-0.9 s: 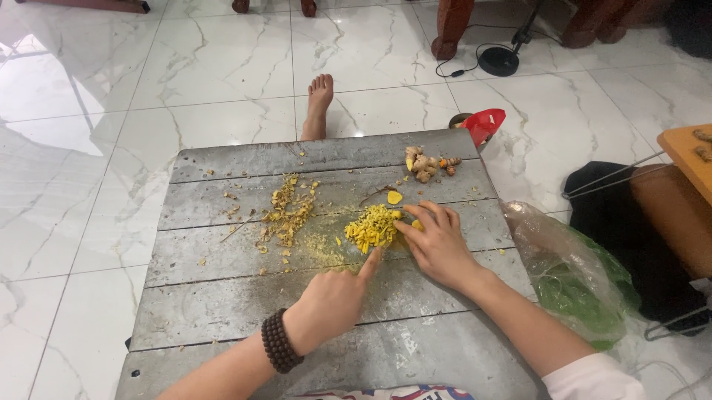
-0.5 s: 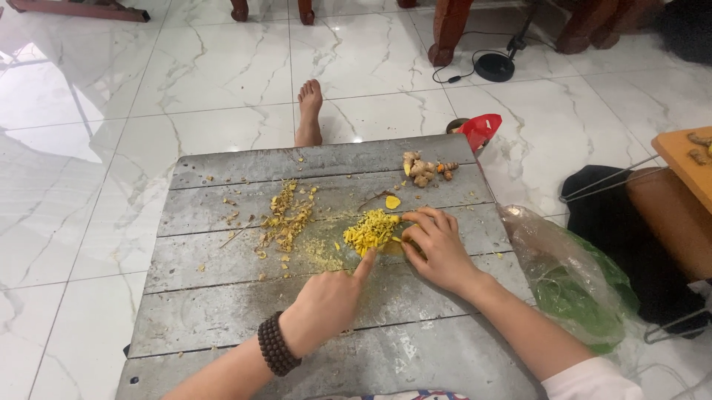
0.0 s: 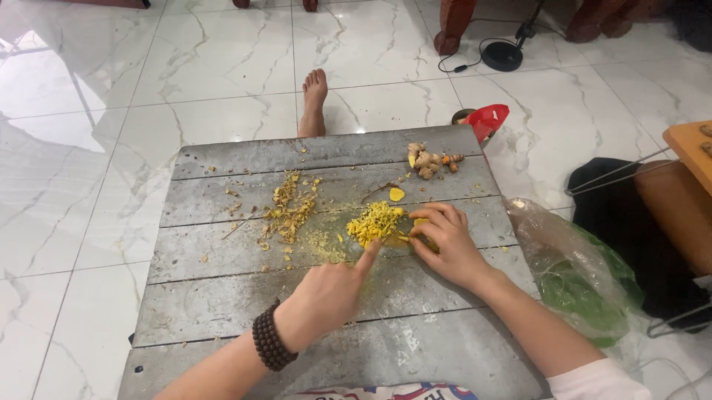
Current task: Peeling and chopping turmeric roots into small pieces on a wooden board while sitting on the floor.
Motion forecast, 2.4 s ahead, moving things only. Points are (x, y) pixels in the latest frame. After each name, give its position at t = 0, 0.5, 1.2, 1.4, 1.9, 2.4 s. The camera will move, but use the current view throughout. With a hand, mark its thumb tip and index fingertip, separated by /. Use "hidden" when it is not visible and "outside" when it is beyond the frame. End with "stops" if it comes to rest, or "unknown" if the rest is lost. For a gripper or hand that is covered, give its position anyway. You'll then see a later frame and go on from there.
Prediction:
left hand: (343, 289)/(373, 234) (355, 290)/(385, 238) (352, 291)/(381, 243) (350, 288)/(381, 237) (353, 278)/(374, 228) (360, 288)/(382, 238)

